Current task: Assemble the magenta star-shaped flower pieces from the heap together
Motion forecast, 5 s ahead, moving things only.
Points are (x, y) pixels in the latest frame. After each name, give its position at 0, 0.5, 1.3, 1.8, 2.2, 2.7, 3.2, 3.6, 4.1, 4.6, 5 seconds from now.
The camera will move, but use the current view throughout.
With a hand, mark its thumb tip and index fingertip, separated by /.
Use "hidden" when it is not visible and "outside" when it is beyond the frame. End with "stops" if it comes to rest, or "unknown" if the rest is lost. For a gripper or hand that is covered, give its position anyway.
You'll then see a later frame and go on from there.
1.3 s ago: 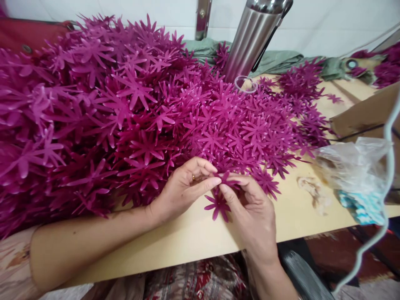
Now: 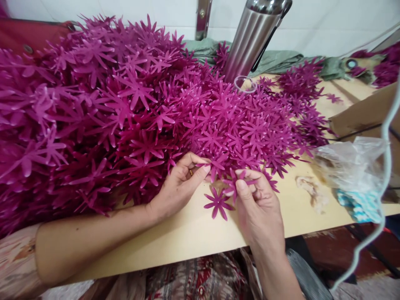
small stack of magenta flower pieces: (217, 166) (219, 166) (229, 184) (227, 184) (227, 187) (237, 178) (234, 181) (230, 186) (238, 178) (225, 185) (219, 180)
left hand: (211, 166)/(207, 170) (212, 164)/(210, 169) (224, 187)/(221, 178) (226, 186)/(221, 181) (223, 183)/(222, 186) (208, 165)/(205, 161) (221, 187)/(222, 166) (224, 191)/(224, 186) (212, 180)/(219, 158) (221, 185)/(222, 184) (210, 173)/(213, 173)
right hand: (235, 181)/(237, 175) (243, 180)/(256, 155) (233, 181)/(233, 177) (226, 183)/(229, 185) (223, 186)/(229, 192) (236, 179)/(242, 174) (230, 183)/(233, 185) (228, 185)/(235, 191) (234, 179)/(239, 175) (224, 187)/(227, 186) (222, 186)/(226, 181)

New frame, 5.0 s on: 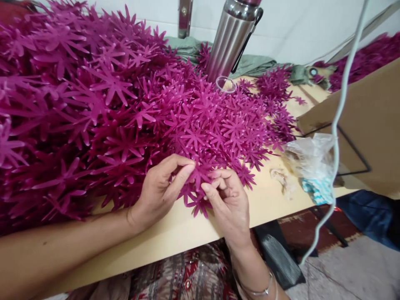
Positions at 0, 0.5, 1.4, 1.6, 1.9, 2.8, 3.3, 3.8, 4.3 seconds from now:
small stack of magenta flower pieces: (201, 175) (212, 178) (239, 175) (252, 171) (244, 152) hidden hidden hidden hidden
small stack of magenta flower pieces: hidden hidden hidden hidden hidden (264, 161) (285, 87) (266, 55) (243, 16)
left hand: (191, 169)/(195, 169) (195, 174)/(198, 152) (211, 225)/(229, 216) (209, 213)/(223, 201) (203, 191)/(210, 180) (214, 188)/(220, 172) (212, 171)/(212, 156) (221, 167)/(221, 151) (256, 1)/(236, 36)
right hand: (204, 181)/(208, 176) (218, 175)/(215, 174) (247, 179)/(244, 173) (260, 177)/(258, 174) (236, 168)/(242, 148) (271, 170)/(276, 159) (289, 100)/(287, 120) unknown

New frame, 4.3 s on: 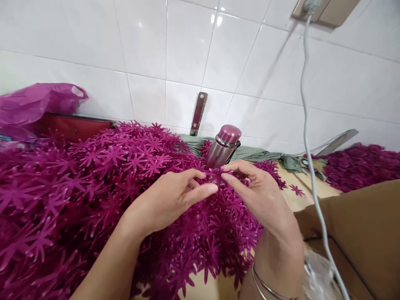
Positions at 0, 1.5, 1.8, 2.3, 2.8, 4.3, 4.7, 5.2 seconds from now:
small stack of magenta flower pieces: (214, 176) (198, 159) (201, 160) (210, 164) (218, 165) (199, 151) (195, 147) (196, 156)
left hand: (214, 186)/(212, 181) (195, 160)/(197, 153) (203, 163)/(204, 156) (210, 165)/(211, 158) (221, 173)/(218, 168) (195, 151)/(193, 149) (192, 148)/(189, 148) (189, 154)/(200, 151)
right hand: (225, 171)/(220, 171) (218, 169)/(214, 166) (215, 165)/(206, 159) (227, 166)/(228, 153) (218, 169)/(220, 159) (219, 167)/(223, 165) (215, 166)/(219, 163) (219, 161)/(223, 161)

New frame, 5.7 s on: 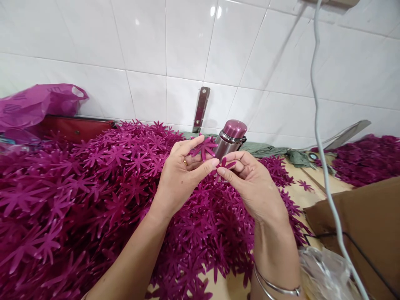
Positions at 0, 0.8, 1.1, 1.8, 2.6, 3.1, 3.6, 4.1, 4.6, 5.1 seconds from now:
small stack of magenta flower pieces: (205, 148) (207, 150) (198, 151) (217, 158) (222, 161) (221, 160) (221, 161) (220, 162) (241, 153) (235, 155)
left hand: (218, 161)/(207, 136) (214, 159)/(206, 137) (207, 159)/(200, 137) (223, 164)/(219, 149) (224, 166)/(220, 152) (223, 164)/(215, 158) (222, 162)/(217, 162) (214, 159)/(211, 164) (196, 150)/(200, 152) (206, 157)/(211, 157)
right hand: (216, 167)/(223, 161) (218, 172)/(230, 168) (223, 191)/(225, 181) (223, 164)/(224, 162) (228, 163)/(225, 165) (229, 162)/(224, 169) (226, 162)/(223, 171) (228, 160)/(225, 166) (244, 151)/(243, 156) (229, 161)/(241, 162)

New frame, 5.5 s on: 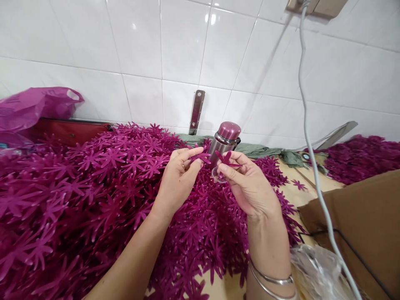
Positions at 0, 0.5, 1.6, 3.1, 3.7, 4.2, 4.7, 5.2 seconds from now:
small stack of magenta flower pieces: (225, 160) (220, 160) (217, 163) (213, 166) (217, 170) (199, 148) (205, 152) (205, 150)
left hand: (200, 159)/(205, 149) (205, 158)/(205, 146) (210, 162)/(211, 163) (210, 163)/(206, 168) (211, 173)/(211, 166) (199, 155)/(193, 132) (205, 158)/(201, 141) (206, 159)/(202, 145)
right hand: (218, 164)/(225, 155) (217, 162)/(213, 161) (219, 160)/(226, 163) (237, 160)/(237, 152) (224, 161)/(222, 169) (215, 179)/(227, 199) (226, 169)/(225, 164) (218, 177)/(220, 186)

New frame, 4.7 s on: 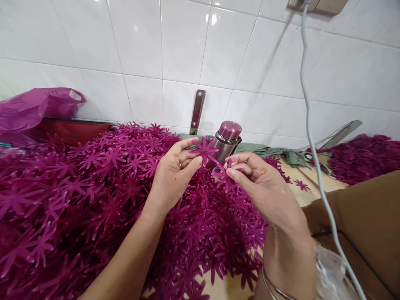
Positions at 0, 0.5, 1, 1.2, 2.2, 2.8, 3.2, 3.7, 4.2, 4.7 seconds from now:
small stack of magenta flower pieces: (205, 151) (205, 149) (216, 157) (216, 158) (213, 156) (217, 166) (218, 162) (195, 151) (211, 156) (201, 149)
magenta star-shaped flower piece: hidden hidden hidden hidden hidden hidden hidden (230, 153) (219, 159) (231, 166)
left hand: (206, 157)/(201, 140) (206, 157)/(203, 144) (223, 165)/(219, 158) (218, 161)/(218, 160) (211, 155)/(209, 156) (220, 162)/(214, 162) (212, 158)/(207, 160) (193, 148)/(187, 152) (214, 158)/(209, 158) (199, 149)/(193, 151)
right hand: (227, 168)/(226, 163) (218, 176)/(221, 185) (222, 160)/(220, 162) (223, 160)/(221, 165) (226, 165)/(228, 163) (223, 162)/(219, 168) (227, 158)/(225, 165) (237, 153)/(240, 160) (223, 156)/(224, 164) (235, 168)/(242, 169)

